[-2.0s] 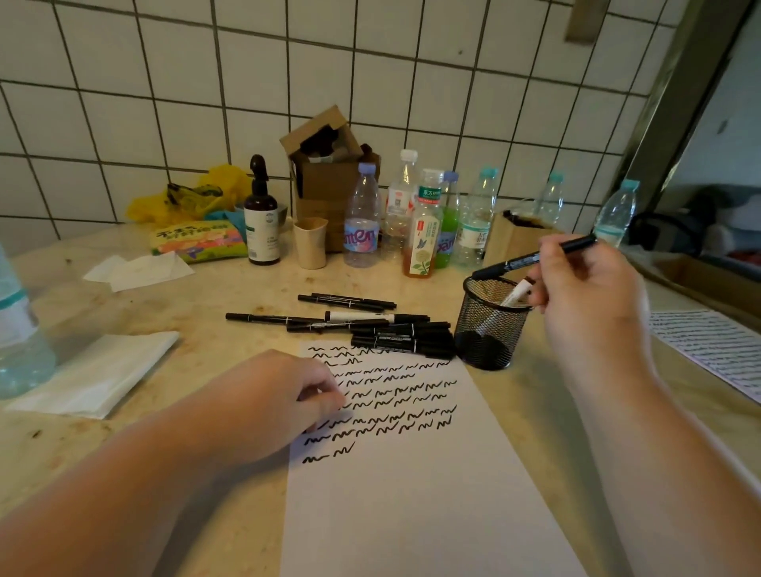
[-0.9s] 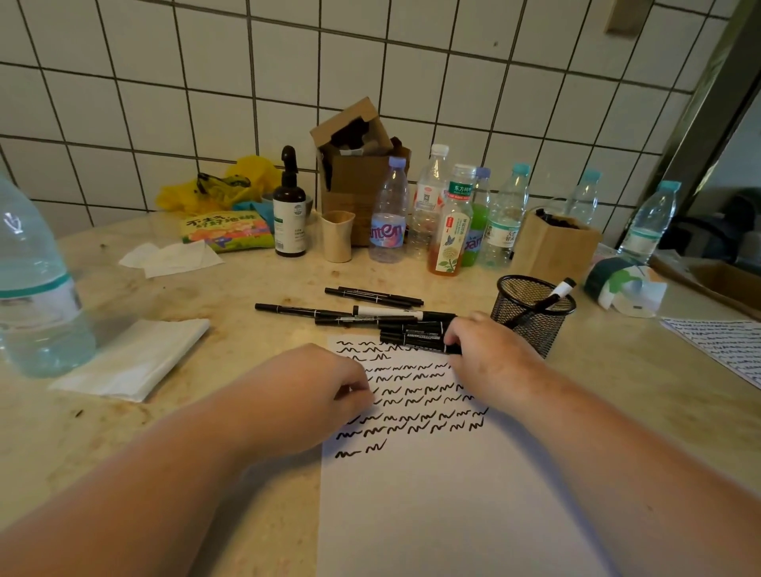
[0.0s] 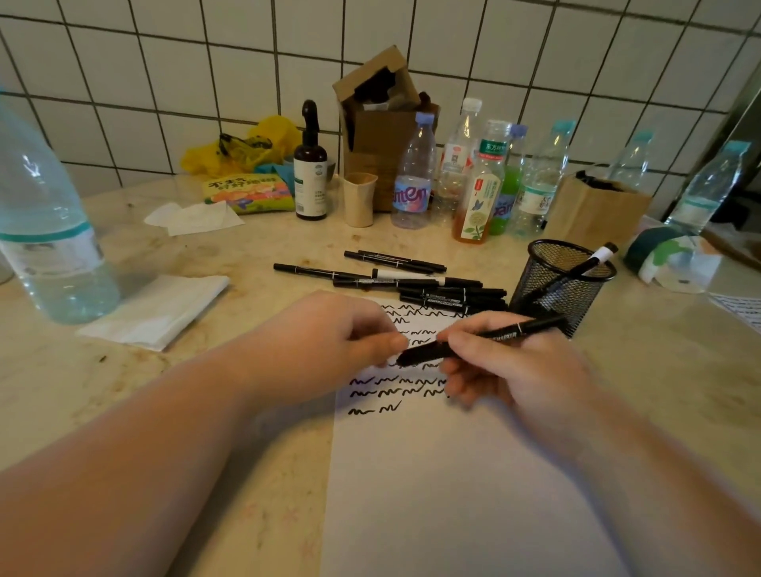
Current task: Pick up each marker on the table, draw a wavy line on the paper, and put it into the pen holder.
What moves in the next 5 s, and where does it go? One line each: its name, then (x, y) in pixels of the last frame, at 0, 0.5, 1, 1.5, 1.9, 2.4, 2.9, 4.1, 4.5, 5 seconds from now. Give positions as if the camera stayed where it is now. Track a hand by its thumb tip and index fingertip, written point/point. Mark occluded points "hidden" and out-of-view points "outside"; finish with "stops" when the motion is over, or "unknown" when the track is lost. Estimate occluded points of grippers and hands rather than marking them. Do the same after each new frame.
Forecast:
black marker: (482, 339) (493, 356) (486, 362) (476, 367) (487, 362) (507, 335) (470, 338) (467, 314) (609, 227) (573, 266)
left hand: (411, 338)/(406, 349) (419, 369)/(415, 405) (395, 344)/(389, 352) (390, 348)/(385, 355) (390, 348)/(388, 354) (397, 357)/(391, 356) (400, 347)/(411, 340) (410, 324)/(416, 335) (397, 342)/(400, 344) (394, 348)/(394, 357)
right hand: (450, 341)/(439, 342) (454, 355)/(432, 363) (448, 352)/(455, 372) (445, 361)/(448, 384) (453, 358)/(456, 380) (479, 310)/(476, 335) (470, 327)/(463, 331) (506, 311)/(468, 301) (622, 235)/(618, 204) (594, 212)/(581, 211)

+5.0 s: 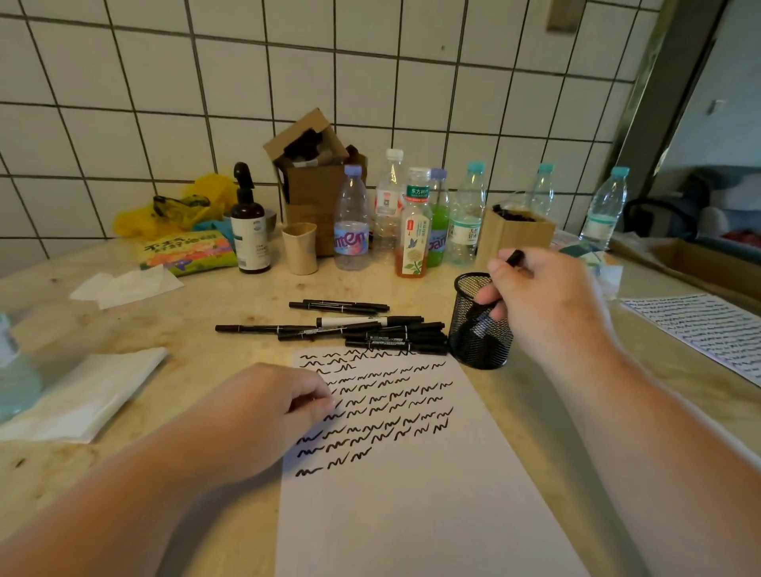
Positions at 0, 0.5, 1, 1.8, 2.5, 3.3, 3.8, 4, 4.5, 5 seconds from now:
black marker: (491, 297) (479, 311) stops
black marker: (397, 346) (395, 344) (391, 361) (417, 388) (447, 386) (439, 406) (456, 391) (463, 375) (424, 378) (406, 391)
left hand: (337, 399)/(339, 407) (333, 399)/(336, 406) (340, 409)/(338, 410) (370, 412)/(376, 407) (337, 375)/(328, 394) (334, 401)/(335, 405) (333, 400)/(334, 402) (340, 403)/(343, 399) (343, 401)/(353, 400) (345, 402)/(347, 393)
right hand: (495, 252)/(487, 251) (420, 345)/(402, 331) (418, 360)/(410, 353) (398, 375)/(368, 385) (407, 384)/(411, 411) (394, 411)/(402, 430) (416, 395)/(424, 416) (419, 367)/(426, 392) (422, 372)/(407, 377) (410, 384)/(390, 391)

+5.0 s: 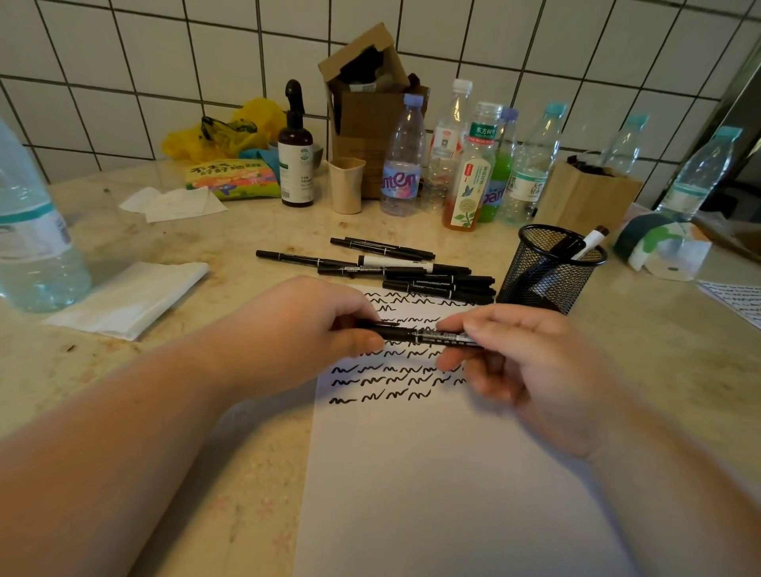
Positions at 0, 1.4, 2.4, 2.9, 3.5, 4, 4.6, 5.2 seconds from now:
black marker: (449, 339) (584, 219) (536, 240) stops
black marker: (438, 290) (438, 290) (437, 290) (435, 296) (455, 309) (468, 316) (450, 325) (531, 311)
left hand: (386, 338)/(388, 331) (379, 315)/(399, 299) (382, 334)/(394, 343) (373, 322)/(397, 330) (358, 333)/(394, 338) (416, 333)/(422, 324) (420, 340)/(414, 340) (372, 334)/(362, 366)
right hand: (460, 329)/(437, 333) (611, 217)/(590, 197) (466, 298)/(441, 279) (447, 301)/(440, 288) (447, 305)/(434, 299) (460, 300)/(448, 308) (461, 302)/(437, 320) (521, 291)/(503, 308)

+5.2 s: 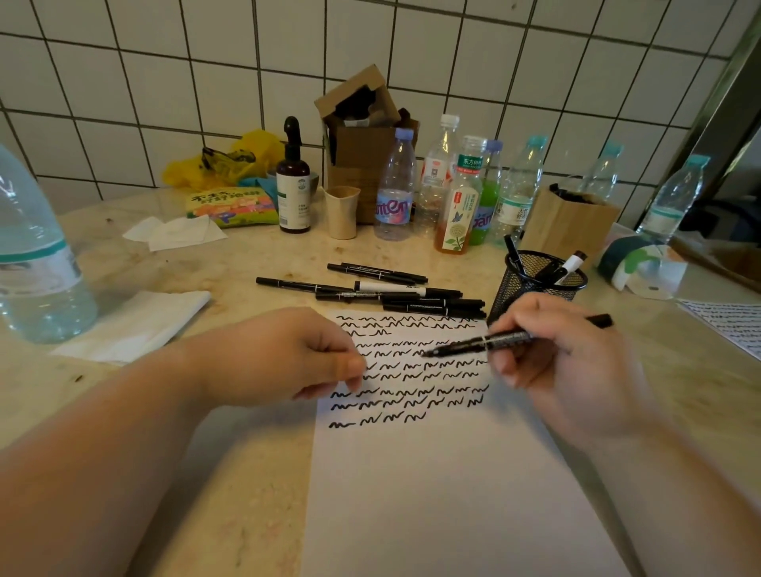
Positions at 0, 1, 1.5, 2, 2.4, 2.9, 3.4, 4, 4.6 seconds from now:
black marker: (515, 338) (503, 379) (507, 379) (520, 360) (469, 356) (438, 370) (437, 376) (591, 251) (549, 228)
left hand: (369, 360)/(360, 391) (378, 361)/(384, 365) (377, 359)/(382, 368) (376, 362)/(391, 356) (383, 362)/(399, 360) (391, 361)/(386, 379) (390, 364)/(390, 377) (358, 335)/(390, 335) (359, 348)/(386, 351)
right hand: (506, 318)/(490, 335) (464, 374)/(477, 395) (470, 374)/(484, 397) (481, 338)/(492, 364) (481, 346)/(465, 349) (448, 377)/(442, 372) (449, 373)/(441, 377) (601, 243)/(587, 240) (521, 210)/(523, 202)

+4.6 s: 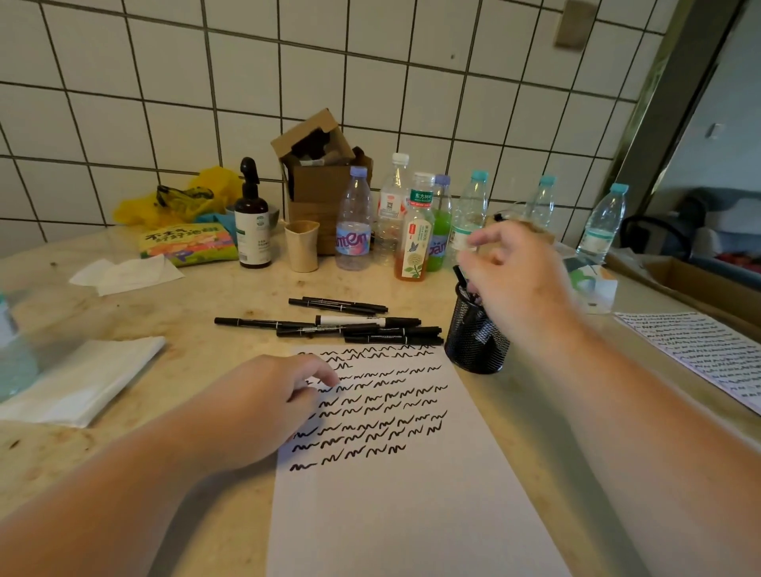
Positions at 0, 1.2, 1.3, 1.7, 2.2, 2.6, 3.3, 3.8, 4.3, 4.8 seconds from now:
black marker: (487, 262) (479, 303) stops
black marker: (394, 340) (436, 353) (459, 376) (431, 396) (474, 404) (476, 394) (474, 399) (487, 380) (432, 392) (413, 403)
left hand: (319, 386)/(346, 386) (325, 394)/(346, 397) (341, 396)/(354, 399) (385, 428)/(383, 417) (373, 442)/(353, 481) (353, 406)/(343, 416) (351, 412)/(342, 417) (352, 415)/(354, 410) (357, 412)/(368, 401) (362, 416)/(369, 396)
right hand: (461, 248)/(463, 240) (422, 377)/(422, 388) (424, 394)/(414, 391) (414, 390)/(393, 395) (458, 411)/(445, 413) (445, 385)/(444, 406) (445, 394)/(445, 414) (455, 367)/(455, 389) (443, 380)/(415, 385) (430, 401)/(406, 394)

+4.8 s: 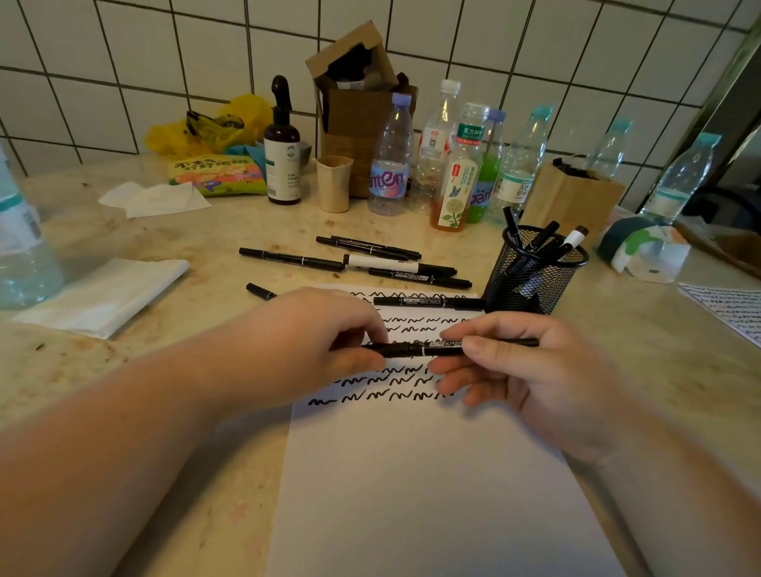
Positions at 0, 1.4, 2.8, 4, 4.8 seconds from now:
black marker: (447, 349) (532, 250) hidden hidden hidden
black marker: (300, 309) (300, 309) (297, 305) (461, 335) (535, 324)
left hand: (388, 357)/(397, 338) (362, 319)/(379, 313) (324, 348)/(303, 367) (408, 348)/(393, 369) (366, 336)/(355, 353)
right hand: (469, 347)/(440, 338) (560, 263)/(553, 255) (336, 321)/(327, 315) (459, 320)/(421, 321) (498, 313)/(497, 344)

